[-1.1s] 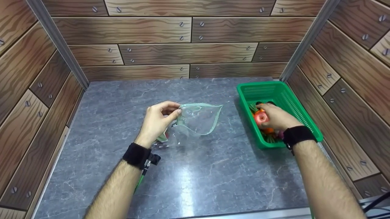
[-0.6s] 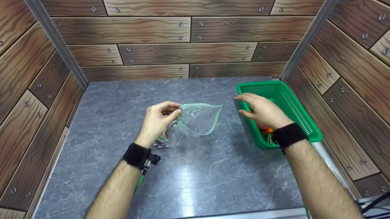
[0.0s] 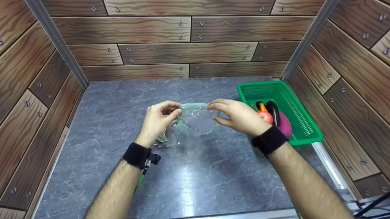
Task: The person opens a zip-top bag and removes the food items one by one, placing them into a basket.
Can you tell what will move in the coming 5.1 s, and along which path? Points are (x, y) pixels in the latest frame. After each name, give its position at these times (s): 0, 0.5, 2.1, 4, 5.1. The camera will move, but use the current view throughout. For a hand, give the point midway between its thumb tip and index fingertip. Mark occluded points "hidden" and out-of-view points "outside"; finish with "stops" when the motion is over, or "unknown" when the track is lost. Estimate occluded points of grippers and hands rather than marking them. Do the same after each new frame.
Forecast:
clear zip-top bag with green trim: (189, 122) (185, 124) (180, 124) (175, 130) (174, 131)
left hand: (188, 112) (185, 111) (182, 114) (179, 119) (175, 119)
right hand: (215, 117) (205, 121) (186, 125) (173, 133) unknown

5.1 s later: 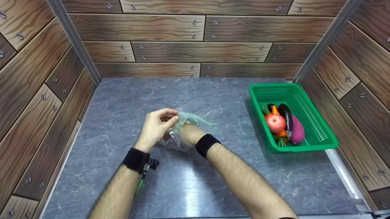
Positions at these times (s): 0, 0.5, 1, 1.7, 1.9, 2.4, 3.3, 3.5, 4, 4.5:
clear zip-top bag with green trim: (184, 130) (185, 131) (193, 130) (194, 129) (195, 129) (189, 129) stops
glossy red bell pepper: hidden hidden hidden (193, 129) (193, 130) (199, 126) (251, 110) (269, 105) (303, 112) (306, 120)
left hand: (185, 118) (186, 122) (191, 120) (184, 126) (189, 127) (188, 128) (181, 127) stops

